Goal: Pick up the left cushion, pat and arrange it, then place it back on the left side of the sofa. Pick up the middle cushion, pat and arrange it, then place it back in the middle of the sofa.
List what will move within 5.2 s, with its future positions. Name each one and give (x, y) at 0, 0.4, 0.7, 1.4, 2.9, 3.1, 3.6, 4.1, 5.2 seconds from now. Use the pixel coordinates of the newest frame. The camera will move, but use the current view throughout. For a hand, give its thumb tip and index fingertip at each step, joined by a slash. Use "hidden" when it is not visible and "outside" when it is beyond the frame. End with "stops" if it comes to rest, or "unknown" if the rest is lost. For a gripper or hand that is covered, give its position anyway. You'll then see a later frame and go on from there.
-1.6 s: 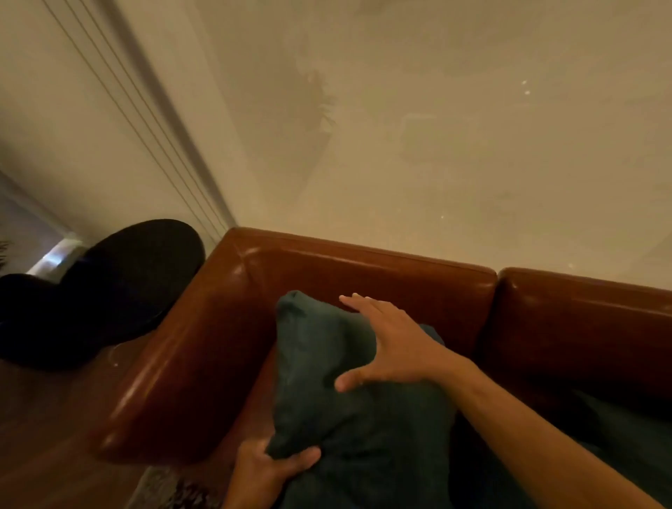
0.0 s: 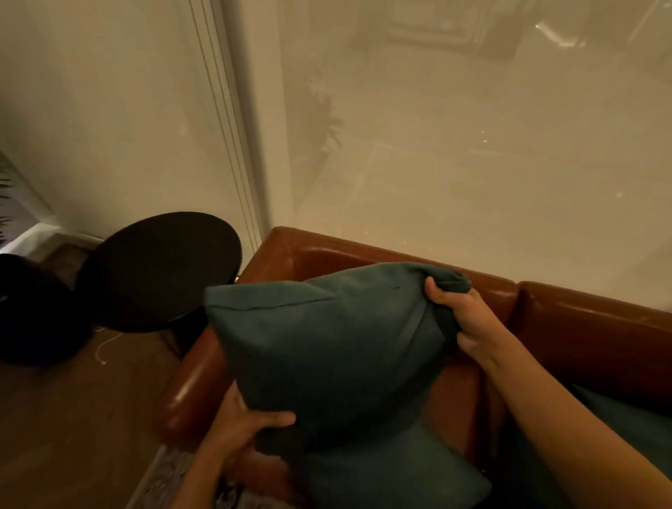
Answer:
teal cushion: (336, 355) (345, 370) (307, 387) (277, 377) (282, 375) stops
teal cushion: (388, 470) (388, 470) (388, 470) (388, 470) (390, 474) (388, 483) (383, 491) (409, 434) (444, 397)
left hand: (298, 432)/(273, 378) (327, 403)/(298, 384) (324, 379)/(285, 361) (288, 344)/(268, 336) (366, 439)/(340, 399) (386, 416)/(350, 401) (389, 392)/(353, 400) (371, 380)/(353, 394) (422, 422)/(399, 368)
right hand: (420, 285)/(416, 280) (426, 292)/(446, 289) (348, 342)/(362, 256) (292, 320)/(269, 302) (420, 435)/(439, 421) (439, 461)/(462, 454) (471, 473)/(477, 491) (493, 402)/(506, 412) (402, 397)/(397, 377)

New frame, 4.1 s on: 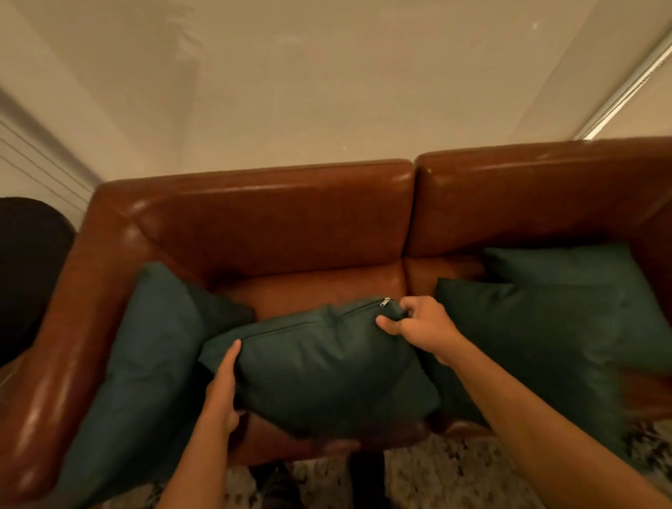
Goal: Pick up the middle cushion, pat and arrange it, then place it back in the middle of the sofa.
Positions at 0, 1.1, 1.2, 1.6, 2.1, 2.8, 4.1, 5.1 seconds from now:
teal cushion: (323, 369) (351, 323) (356, 324) (354, 328) (319, 334) (355, 304) (348, 322) (338, 270)
left hand: (244, 342)/(242, 358) (291, 381)/(269, 320) (297, 371)/(273, 314) (281, 368)/(274, 344) (362, 342)/(307, 264) (313, 311)/(287, 295) (315, 313)/(304, 287) (298, 258)/(291, 227)
right hand: (377, 320)/(394, 326) (262, 361)/(259, 336) (286, 320)/(290, 295) (380, 270)/(418, 253) (369, 270)/(379, 270) (365, 316)/(329, 241) (376, 295)/(365, 268) (367, 257)/(359, 208)

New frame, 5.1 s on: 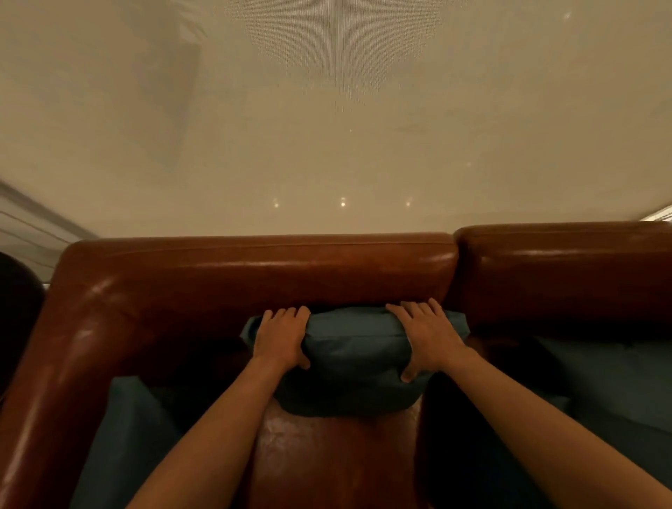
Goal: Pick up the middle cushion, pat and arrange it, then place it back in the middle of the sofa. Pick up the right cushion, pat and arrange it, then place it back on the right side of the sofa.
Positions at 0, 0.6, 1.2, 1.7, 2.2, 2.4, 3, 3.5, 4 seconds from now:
teal cushion: (536, 451) (536, 451) (536, 451) (536, 451) (536, 451) (536, 451) (526, 457) (484, 471) (463, 468)
left hand: (311, 370)/(304, 321) (322, 382)/(334, 321) (169, 502)/(161, 439) outside/(244, 455) outside outside outside outside outside
right hand: (399, 382)/(390, 304) (399, 379)/(389, 305) (348, 390)/(343, 324) (408, 461)/(423, 391) outside outside outside outside outside

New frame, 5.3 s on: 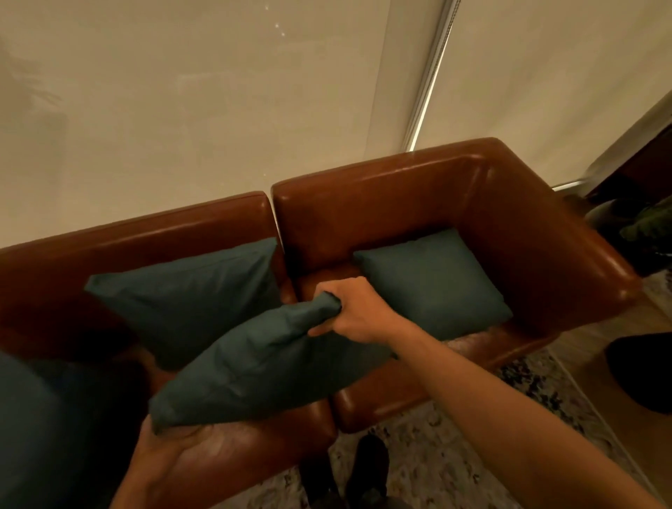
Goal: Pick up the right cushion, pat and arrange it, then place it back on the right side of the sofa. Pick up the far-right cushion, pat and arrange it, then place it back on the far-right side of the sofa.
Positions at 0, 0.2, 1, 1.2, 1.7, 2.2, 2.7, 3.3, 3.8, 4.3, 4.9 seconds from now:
teal cushion: (268, 365) (254, 349) (243, 387) (261, 393) (272, 377) (259, 351) (232, 364) stops
teal cushion: (436, 285) (436, 285) (436, 285) (436, 285) (436, 285) (436, 285) (436, 285) (436, 285) (436, 277) (464, 279) (469, 274)
right hand: (312, 334)/(325, 313) (331, 329)/(341, 310) (321, 380)/(315, 326) (333, 384)/(339, 364) (323, 345)/(323, 321) (321, 304)/(338, 273) (421, 294)/(438, 278) (508, 310)/(514, 288) (506, 312)/(511, 300) (537, 251)/(545, 257) (534, 245)/(546, 258)

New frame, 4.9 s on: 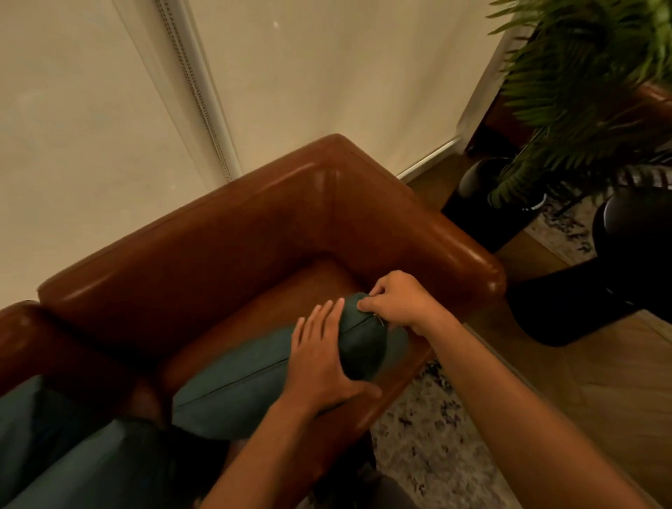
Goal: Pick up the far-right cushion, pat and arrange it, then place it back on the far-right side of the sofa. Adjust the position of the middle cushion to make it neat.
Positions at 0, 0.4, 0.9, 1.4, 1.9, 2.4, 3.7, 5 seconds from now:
teal cushion: (289, 373) (409, 312) (335, 352) (281, 385) (328, 350) (333, 352) (208, 297) (206, 302)
left hand: (386, 389)/(342, 300) (352, 342)/(337, 322) (284, 408)/(260, 345) (324, 347)/(301, 342) (277, 385)/(253, 360) (303, 417)/(265, 343) (165, 323)/(149, 294) (168, 414)/(80, 380)
right hand: (360, 305)/(378, 318) (308, 308)/(343, 316) (407, 341)/(388, 290) (326, 367)/(309, 286) (351, 363)/(319, 301) (381, 359)/(334, 308) (238, 277)/(224, 254) (197, 362)/(165, 312)

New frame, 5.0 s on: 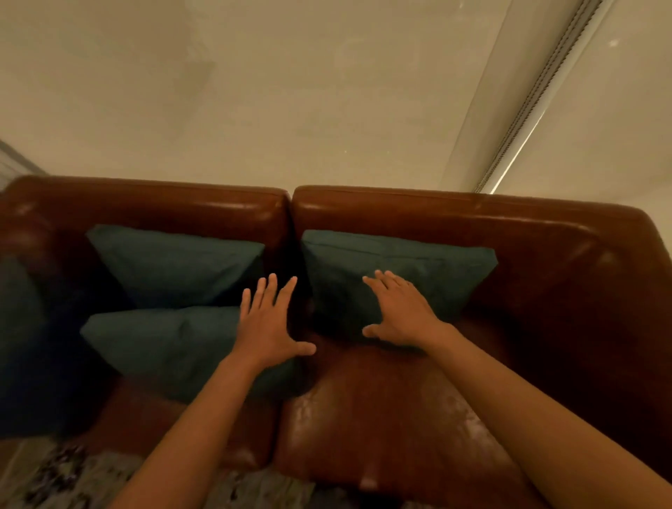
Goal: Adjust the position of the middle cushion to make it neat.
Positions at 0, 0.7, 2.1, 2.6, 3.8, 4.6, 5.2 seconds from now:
teal cushion: (189, 352) (195, 357) (378, 427) (550, 476) (583, 414) (569, 391) (569, 391)
teal cushion: (394, 285) (394, 285) (394, 285) (394, 285) (394, 285) (387, 285) (375, 279)
left hand: (317, 348)/(291, 275) (155, 392)/(146, 307) (316, 402)/(343, 361) (525, 411)/(554, 386) (582, 353)/(533, 343) (317, 236)/(296, 252) (299, 238)/(299, 249)
right hand: (360, 330)/(366, 271) (208, 379)/(211, 302) outside/(455, 481) outside (612, 489)/outside (478, 270)/(499, 280) (465, 266)/(468, 274)

